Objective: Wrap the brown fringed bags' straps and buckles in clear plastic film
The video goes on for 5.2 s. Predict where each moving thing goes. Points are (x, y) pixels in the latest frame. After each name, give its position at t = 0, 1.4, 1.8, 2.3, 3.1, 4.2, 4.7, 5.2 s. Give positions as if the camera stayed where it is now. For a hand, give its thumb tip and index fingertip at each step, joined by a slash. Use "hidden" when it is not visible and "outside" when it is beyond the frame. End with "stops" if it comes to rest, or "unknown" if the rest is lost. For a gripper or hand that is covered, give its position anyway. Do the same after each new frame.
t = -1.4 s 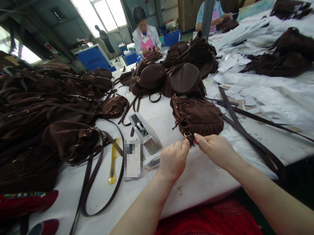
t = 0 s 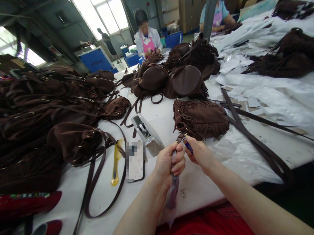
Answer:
brown strap in clear plastic sleeve: (174, 180) (166, 185) (168, 184) (169, 182) (176, 181) (166, 178) (170, 171) (173, 174)
blue lighter: (188, 146) (184, 109) (189, 142) (187, 140) (161, 130) stops
left hand: (178, 143)/(178, 150) (166, 144)/(160, 148) (169, 143)/(163, 148) (170, 143)/(163, 148) (170, 139)/(179, 146) (178, 150)/(177, 153) (163, 210)/(160, 200) (151, 199)/(157, 194)
right hand: (186, 136)/(191, 152) (167, 118)/(170, 121) (178, 136)/(180, 148) (178, 135)/(179, 148) (184, 141)/(175, 140) (184, 147)/(175, 144) (181, 147)/(179, 146) (187, 162)/(177, 157)

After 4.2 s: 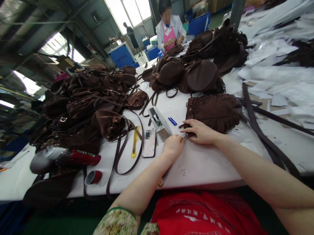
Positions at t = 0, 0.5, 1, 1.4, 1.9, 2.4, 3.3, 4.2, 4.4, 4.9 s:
brown strap in clear plastic sleeve: (172, 160) (175, 156) (175, 159) (183, 157) (183, 158) (180, 147) (186, 141) (185, 142) (182, 141) (182, 142)
left hand: (184, 139)/(183, 141) (166, 179)/(165, 172) (158, 169)/(163, 167) (174, 152)/(175, 141) (177, 148)/(174, 133) (175, 139)/(182, 144) (183, 143)/(183, 144) (183, 143)/(182, 145) (180, 139)/(181, 143) (178, 142)/(178, 144)
right hand: (190, 137)/(182, 133) (188, 137)/(186, 136) (190, 149)/(182, 144) (193, 151)/(186, 152) (184, 148)/(185, 149) (178, 144)/(180, 143) (188, 143)/(188, 142) (183, 137)/(188, 146) (182, 137)/(188, 144) (180, 139)/(187, 144)

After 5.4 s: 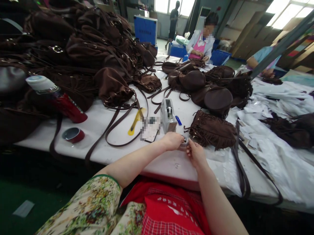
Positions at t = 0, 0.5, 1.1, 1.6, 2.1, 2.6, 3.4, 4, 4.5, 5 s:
brown strap in clear plastic sleeve: (185, 142) (187, 143) (187, 141) (188, 138) (186, 138) (186, 138) (184, 137) (181, 136) (183, 140) (184, 137)
narrow tan strip: hidden hidden hidden hidden hidden (234, 142) (185, 151) hidden hidden hidden
left hand: (182, 142)/(180, 144) (187, 146)/(181, 148) (193, 143)/(185, 147) (190, 138)/(185, 144) (189, 138)/(185, 143) (186, 138)/(185, 143) (184, 136)/(183, 141) (185, 134)/(181, 140) (184, 140)/(183, 142) (185, 144)/(185, 127)
right hand: (189, 138)/(189, 144) (188, 138)/(189, 144) (189, 136)/(189, 141) (261, 156)/(257, 157) (268, 176)/(267, 178) (261, 157)/(253, 155) (186, 154)/(186, 152) (185, 148)/(182, 143) (186, 140)/(184, 141) (185, 139)/(186, 138)

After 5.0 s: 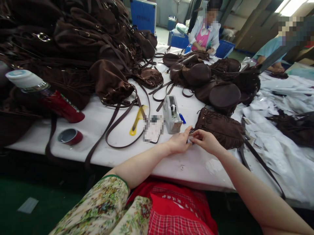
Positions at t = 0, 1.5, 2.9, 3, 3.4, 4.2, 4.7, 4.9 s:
brown strap in clear plastic sleeve: (190, 138) (188, 142) (190, 141) (193, 142) (192, 144) (192, 141) (199, 143) (197, 140)
left hand: (190, 145)/(190, 126) (191, 137)/(192, 142) (193, 141)/(193, 146) (193, 141)/(193, 146) (192, 140)/(192, 145) (191, 139)/(191, 143) (196, 146)/(199, 146) (195, 143)/(197, 142)
right hand: (191, 140)/(192, 138) (199, 141)/(190, 138) (194, 132)/(195, 135) (195, 139)/(195, 144) (192, 145)/(192, 150) (190, 144)/(190, 148) (214, 131)/(204, 132) (213, 122)/(210, 124)

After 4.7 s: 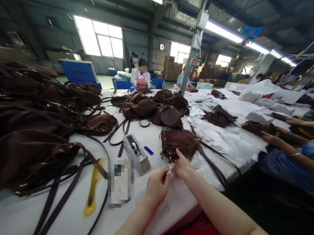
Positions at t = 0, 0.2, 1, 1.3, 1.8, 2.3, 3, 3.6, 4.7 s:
brown strap in clear plastic sleeve: (170, 170) (167, 168) (164, 167) (162, 177) (167, 178) (166, 177) (166, 177) (168, 180) (163, 192)
left hand: (169, 175)/(171, 172) (167, 172)/(168, 170) (163, 167)/(163, 170) (162, 168)/(164, 172) (167, 173)/(167, 175) (164, 170)/(163, 173) (166, 173)/(165, 173) (165, 175)/(168, 174) (163, 172)/(164, 179)
right hand: (176, 149)/(171, 155) (173, 143)/(170, 146) (167, 165)/(168, 165) (164, 177)/(162, 168) (166, 173)/(164, 174) (172, 167)/(171, 165) (172, 177)/(172, 174) (169, 172)/(169, 171) (167, 173)/(166, 171)

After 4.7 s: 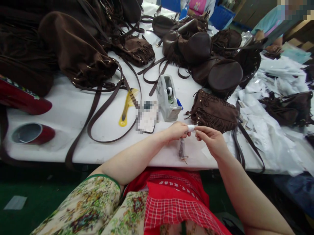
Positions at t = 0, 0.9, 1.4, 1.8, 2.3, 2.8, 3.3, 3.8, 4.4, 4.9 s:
brown strap in clear plastic sleeve: (183, 144) (179, 143) (180, 139) (177, 141) (178, 143) (177, 142) (180, 140) (182, 143) (178, 147) (180, 150)
left hand: (191, 129)/(189, 135) (193, 128)/(188, 134) (189, 125)/(189, 123) (190, 127)/(188, 129) (185, 132)/(184, 132) (188, 132)/(186, 132) (190, 130)/(188, 130) (188, 133)/(190, 132) (189, 131)/(190, 129) (188, 131)/(187, 132)
right hand: (197, 133)/(194, 130) (197, 130)/(187, 128) (195, 124)/(192, 124) (193, 127)/(189, 126) (190, 132)/(186, 131) (191, 130)/(188, 131) (196, 127)/(192, 129) (192, 133)/(187, 129) (192, 129)/(188, 130) (192, 129)/(193, 135)

